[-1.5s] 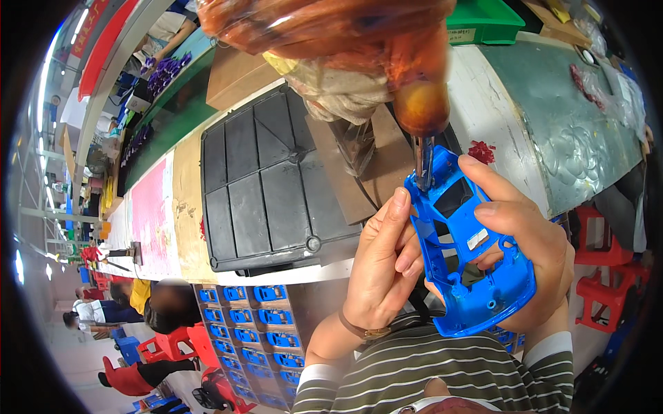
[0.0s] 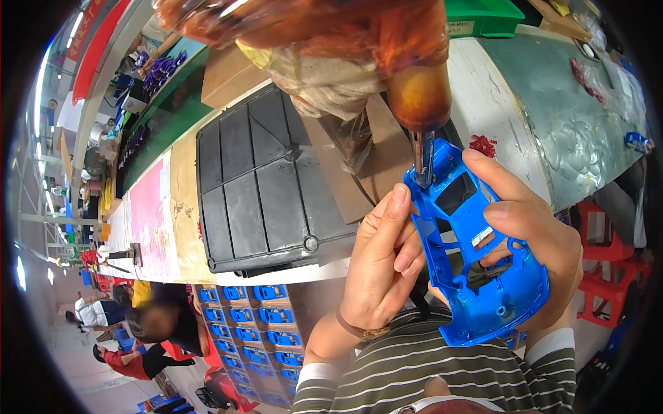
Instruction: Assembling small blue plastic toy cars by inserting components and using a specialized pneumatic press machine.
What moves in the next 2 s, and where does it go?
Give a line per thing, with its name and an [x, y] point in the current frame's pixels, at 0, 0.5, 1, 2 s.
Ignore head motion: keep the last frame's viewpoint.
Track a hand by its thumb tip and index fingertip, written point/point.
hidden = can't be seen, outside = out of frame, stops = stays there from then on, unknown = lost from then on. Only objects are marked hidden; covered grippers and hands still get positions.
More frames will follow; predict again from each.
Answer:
blue toy car body shell: [477, 246] [472, 222] [475, 334] [263, 383]
left hand: [391, 188]/[416, 200] [413, 193]/[438, 179] [400, 267]/[445, 262] [268, 381]/[261, 385]
right hand: [477, 250]/[473, 226] [449, 261]/[486, 197] [472, 354]/[486, 325] [413, 348]/[395, 318]

